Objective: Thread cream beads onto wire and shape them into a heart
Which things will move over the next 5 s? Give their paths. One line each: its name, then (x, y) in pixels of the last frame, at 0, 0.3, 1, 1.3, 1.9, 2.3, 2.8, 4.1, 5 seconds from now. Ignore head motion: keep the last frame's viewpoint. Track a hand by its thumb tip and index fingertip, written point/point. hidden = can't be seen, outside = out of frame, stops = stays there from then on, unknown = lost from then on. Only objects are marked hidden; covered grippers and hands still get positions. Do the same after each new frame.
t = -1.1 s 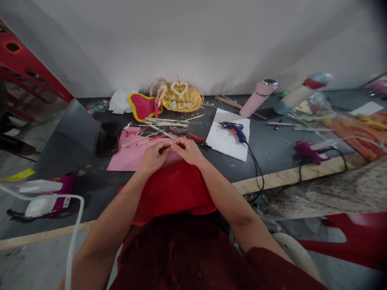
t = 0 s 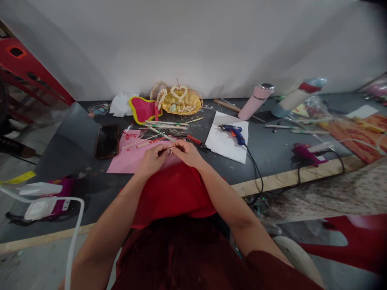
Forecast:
right hand: (171, 149)/(172, 150) (171, 149)/(172, 150) (171, 149)/(173, 151) (171, 149)/(173, 152) (171, 149)/(171, 151) (171, 148)/(172, 150) (171, 148)/(171, 150) (171, 148)/(171, 150) (187, 143)/(188, 143)

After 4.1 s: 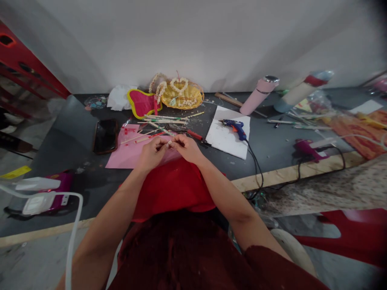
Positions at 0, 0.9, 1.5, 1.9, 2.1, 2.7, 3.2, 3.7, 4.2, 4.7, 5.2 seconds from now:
red-handled cutting pliers: (192, 134) (187, 131) (188, 127) (200, 121) (182, 126) (170, 135) stops
small cream bead piece on wire: (170, 143) (166, 143) (165, 143) (161, 138) (156, 133) (148, 130) (149, 130) (150, 132) (151, 134) (151, 133) (154, 135)
left hand: (169, 145)/(169, 145) (166, 144)/(166, 144) (167, 144)/(168, 144) (165, 140)/(165, 139) (159, 136)/(159, 135) (150, 132)/(150, 132) (151, 132)/(151, 133) (153, 133)/(153, 134) (155, 134)/(155, 137) (155, 135)/(155, 138) (158, 137)/(157, 139)
right hand: (171, 143)/(171, 145) (187, 138)/(188, 138) (188, 132)/(189, 134) (187, 132)/(189, 130) (186, 141)/(180, 129) (183, 151)/(174, 140) (183, 149)/(174, 142) (182, 148)/(174, 141) (182, 147)/(175, 141) (181, 146)/(177, 133) (182, 148)/(175, 132)

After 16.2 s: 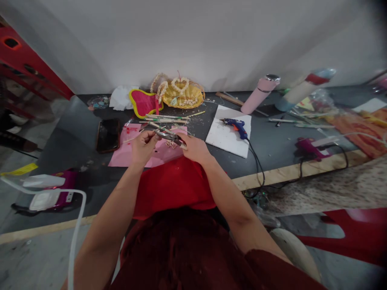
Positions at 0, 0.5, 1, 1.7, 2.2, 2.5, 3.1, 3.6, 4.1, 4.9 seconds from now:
red-handled cutting pliers: (173, 138) (174, 138) (174, 139) (173, 138) (173, 139) (171, 139) (179, 133) (209, 134) (221, 142) (221, 142)
small cream bead piece on wire: (156, 135) (156, 135) (155, 135) (156, 135) (153, 135) (154, 138) (159, 138) (161, 138) (163, 139) (156, 134)
right hand: (183, 147)/(176, 134) (183, 147)/(176, 134) (183, 147)/(176, 136) (184, 148)/(176, 134) (181, 147)/(175, 136) (179, 146)/(173, 133) (180, 142)/(181, 128) (204, 144)/(209, 131) (246, 135)/(246, 128) (245, 141)/(244, 134)

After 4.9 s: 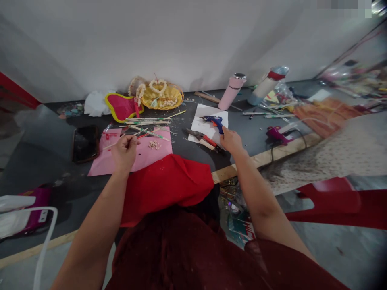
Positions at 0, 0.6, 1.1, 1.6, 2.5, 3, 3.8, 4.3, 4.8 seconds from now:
blue hot glue gun: (215, 122) (212, 120) (216, 122) (216, 122) (216, 122) (216, 122) (220, 114) (218, 114) (234, 106)
white paper sheet: (207, 129) (207, 129) (207, 129) (207, 129) (207, 129) (207, 129) (207, 129) (237, 107) (221, 123)
small cream bead piece on wire: (137, 137) (140, 139) (138, 138) (139, 139) (141, 140) (143, 140) (175, 141) hidden hidden
left hand: (136, 138)/(138, 139) (140, 140)/(142, 142) (138, 140)/(141, 141) (139, 140)/(142, 142) (142, 141)/(143, 142) (144, 143)/(143, 143) (174, 143)/(177, 141) (205, 137)/(209, 134) (211, 139)/(210, 136)
right hand: (223, 135)/(222, 129) (216, 125)/(214, 119) (192, 124)/(192, 123) (190, 119)/(188, 119) (159, 141)/(157, 142) (181, 130)/(177, 128) (220, 122)/(224, 118) (218, 128)/(220, 117) (229, 121)/(238, 109)

